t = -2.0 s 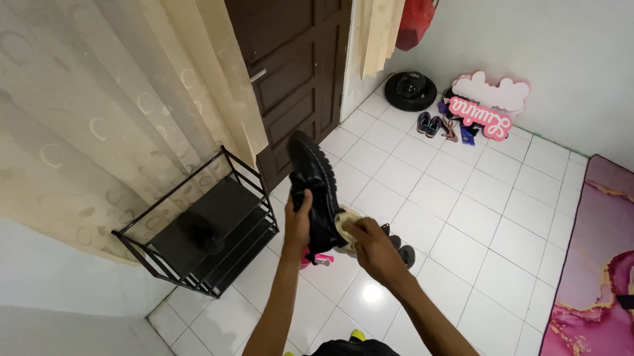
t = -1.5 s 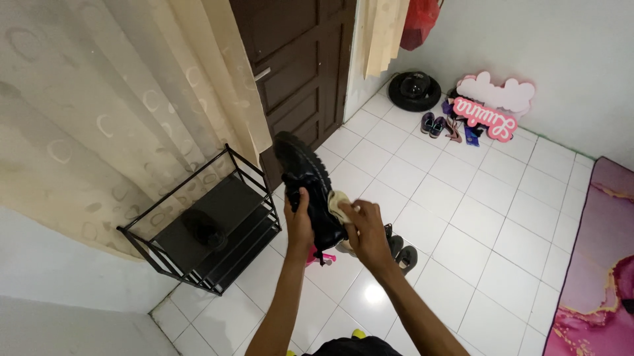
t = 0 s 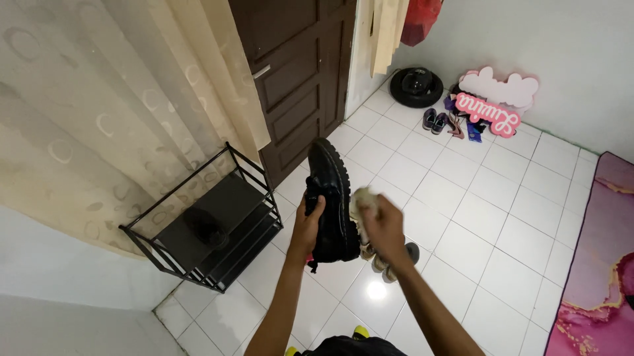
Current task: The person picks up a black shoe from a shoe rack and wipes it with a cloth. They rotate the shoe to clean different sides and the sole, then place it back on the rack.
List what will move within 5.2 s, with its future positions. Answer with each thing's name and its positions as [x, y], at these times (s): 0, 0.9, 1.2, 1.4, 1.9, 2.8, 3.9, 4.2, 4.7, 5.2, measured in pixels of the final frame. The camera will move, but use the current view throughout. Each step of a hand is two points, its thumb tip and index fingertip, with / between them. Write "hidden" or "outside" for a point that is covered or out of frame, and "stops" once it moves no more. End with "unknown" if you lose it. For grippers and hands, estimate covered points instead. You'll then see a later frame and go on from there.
black lace-up shoe: [332, 203] [341, 213] [333, 210] [329, 208] [334, 211] [311, 206] [310, 207] [308, 202] [301, 201] [311, 197]
beige cloth: [363, 203] [359, 160] [347, 199] [358, 175] [349, 166] [342, 220] [355, 230] [357, 240] [362, 240] [348, 238]
left hand: [323, 192]/[317, 184] [336, 208]/[327, 189] [327, 201]/[316, 185] [323, 199]/[311, 182] [331, 208]/[319, 186] [302, 193]/[292, 193] [294, 188]/[286, 201] [293, 189]/[282, 192] [290, 190]/[278, 191] [304, 189]/[291, 186]
right hand: [362, 208]/[361, 206] [365, 172]/[356, 159] [356, 210]/[345, 195] [362, 184]/[354, 175] [355, 181]/[348, 162] [348, 234]/[336, 218] [354, 232]/[351, 226] [357, 244]/[350, 237] [367, 249]/[359, 238] [354, 247]/[344, 237]

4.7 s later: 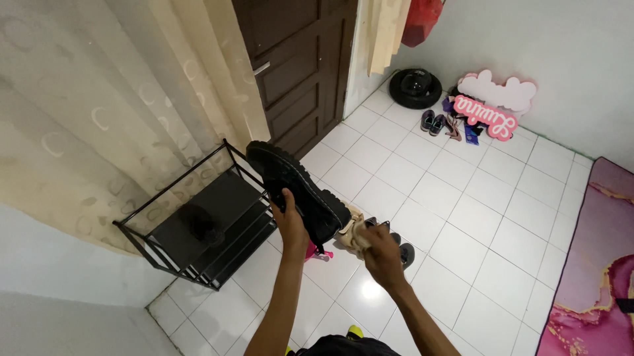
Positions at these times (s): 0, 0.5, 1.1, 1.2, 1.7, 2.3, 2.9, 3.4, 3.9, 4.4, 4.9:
black lace-up shoe: [299, 194] [309, 191] [313, 190] [306, 191] [306, 191] [321, 200] [315, 201] [311, 201] [303, 199] [302, 195] [316, 204]
beige cloth: [359, 235] [345, 233] [336, 229] [347, 245] [349, 236] [360, 220] [360, 227] [343, 224] [349, 223] [358, 226] [361, 228]
left hand: [289, 183]/[276, 184] [302, 182]/[289, 179] [308, 184]/[294, 179] [297, 190]/[290, 179] [294, 182]/[284, 182] [343, 204]/[327, 206] [327, 202]/[322, 207] [335, 199]/[326, 201] [328, 196]/[318, 198] [328, 197]/[316, 195] [323, 190]/[327, 204]
right hand: [363, 244]/[356, 233] [351, 241]/[341, 231] [344, 240]/[337, 227] [347, 255]/[338, 245] [347, 245]/[341, 235] [347, 225]/[357, 211] [362, 234]/[354, 222] [349, 230]/[338, 220] [354, 233]/[342, 219] [363, 232]/[356, 219] [366, 233]/[357, 220]

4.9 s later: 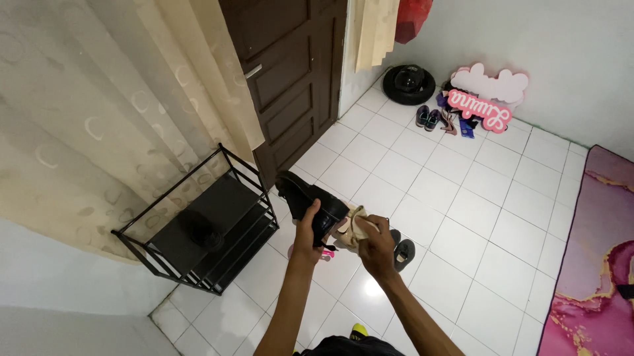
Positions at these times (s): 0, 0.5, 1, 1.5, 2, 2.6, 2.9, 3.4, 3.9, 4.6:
black lace-up shoe: [312, 205] [314, 206] [312, 206] [307, 199] [313, 202] [317, 195] [310, 190] [314, 191] [318, 193] [307, 192]
beige cloth: [359, 226] [361, 223] [358, 217] [354, 220] [365, 225] [365, 205] [343, 235] [340, 218] [350, 252] [364, 204]
left hand: [319, 190]/[323, 204] [319, 188]/[328, 207] [327, 198]/[325, 202] [325, 194]/[323, 201] [314, 190]/[325, 207] [333, 231]/[324, 211] [328, 219]/[316, 203] [333, 228]/[323, 214] [327, 229]/[322, 207] [317, 220]/[313, 201]
right hand: [364, 231]/[354, 219] [365, 228]/[357, 215] [361, 224]/[354, 210] [354, 226]/[350, 215] [361, 226]/[357, 222] [359, 216]/[355, 214] [349, 245]/[335, 232] [347, 233]/[332, 217] [351, 264]/[344, 249] [366, 215]/[357, 206]

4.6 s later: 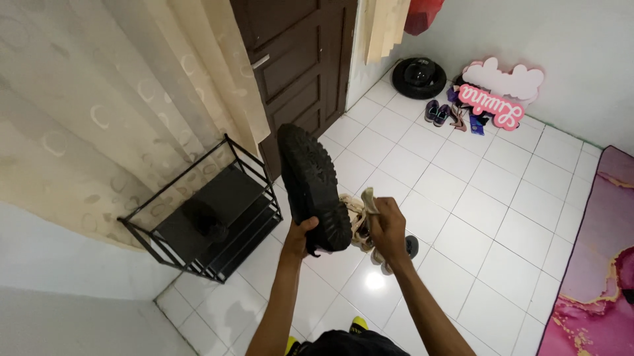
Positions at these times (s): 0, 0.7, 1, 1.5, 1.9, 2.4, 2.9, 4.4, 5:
black lace-up shoe: [312, 189] [304, 187] [305, 187] [309, 190] [320, 194] [326, 197] [339, 202] [335, 203] [335, 212]
beige cloth: [369, 203] [341, 239] [370, 211] [352, 233] [363, 201] [352, 191] [365, 192] [351, 192] [366, 189]
left hand: [322, 217]/[318, 198] [314, 210]/[306, 197] [310, 210]/[311, 197] [318, 214]/[317, 199] [328, 213]/[327, 196] [333, 233]/[327, 212] [334, 242]/[330, 224] [345, 243]/[335, 217] [328, 230]/[325, 217]
right hand: [370, 213]/[362, 205] [348, 241]/[331, 234] [375, 222]/[366, 206] [356, 245]/[347, 228] [365, 211]/[354, 206] [357, 205]/[347, 197] [372, 200]/[362, 197] [358, 205]/[346, 197] [355, 192]/[357, 179]

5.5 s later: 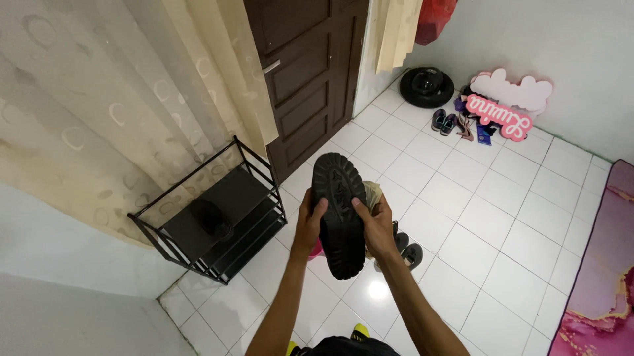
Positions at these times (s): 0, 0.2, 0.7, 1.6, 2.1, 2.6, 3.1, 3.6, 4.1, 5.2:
black lace-up shoe: [340, 215] [344, 211] [340, 213] [293, 215] [263, 208] [280, 196] [284, 190] [279, 179] [207, 174] [207, 174]
black lace-up shoe: [213, 219] [213, 219] [213, 219] [213, 219] [213, 219] [213, 219] [213, 219] [289, 197] [292, 199] [326, 193]
beige cloth: [372, 194] [378, 189] [348, 188] [348, 238] [357, 240] [355, 230] [338, 239] [343, 218] [353, 210] [355, 225]
left hand: [324, 197]/[326, 183] [332, 202]/[332, 188] [332, 205]/[333, 194] [289, 194]/[298, 192] [317, 182]/[304, 174] [316, 223]/[324, 224] [316, 221]/[308, 204] [297, 212]/[274, 206] [291, 222]/[296, 225] [317, 182]/[305, 179]
right hand: [353, 202]/[358, 188] [366, 193]/[369, 184] [349, 199]/[341, 181] [346, 241]/[343, 238] [342, 232]/[345, 233] [347, 217]/[345, 221] [335, 220]/[337, 224] [352, 207]/[350, 206] [350, 190]/[360, 192] [361, 228]/[357, 214]

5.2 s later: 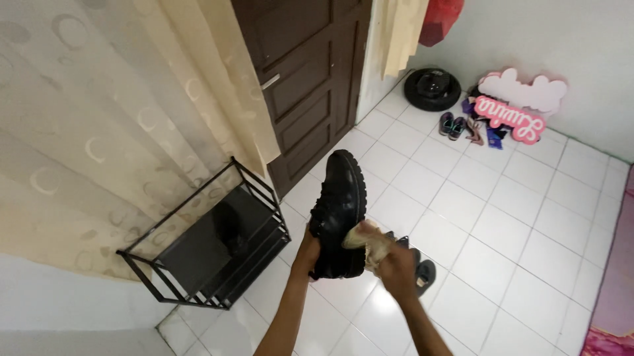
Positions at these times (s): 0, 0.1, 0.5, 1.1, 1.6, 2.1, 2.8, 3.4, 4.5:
black lace-up shoe: [339, 216] [344, 213] [346, 205] [355, 202] [345, 217] [338, 195] [339, 193] [343, 199] [352, 218]
beige cloth: [363, 240] [393, 203] [357, 191] [358, 172] [379, 165] [355, 223] [374, 201] [353, 222] [389, 229]
left hand: [325, 196]/[311, 191] [326, 197]/[311, 191] [309, 201]/[298, 192] [330, 195]/[316, 180] [337, 202]/[328, 180] [334, 197]/[325, 185] [342, 193]/[331, 176] [336, 200]/[328, 185] [328, 196]/[325, 195]
right hand: [369, 243]/[364, 229] [397, 211]/[392, 209] [371, 207]/[359, 181] [368, 189]/[362, 163] [383, 172]/[382, 154] [371, 233]/[364, 232] [387, 207]/[375, 205] [351, 236]/[343, 214] [400, 232]/[391, 229]

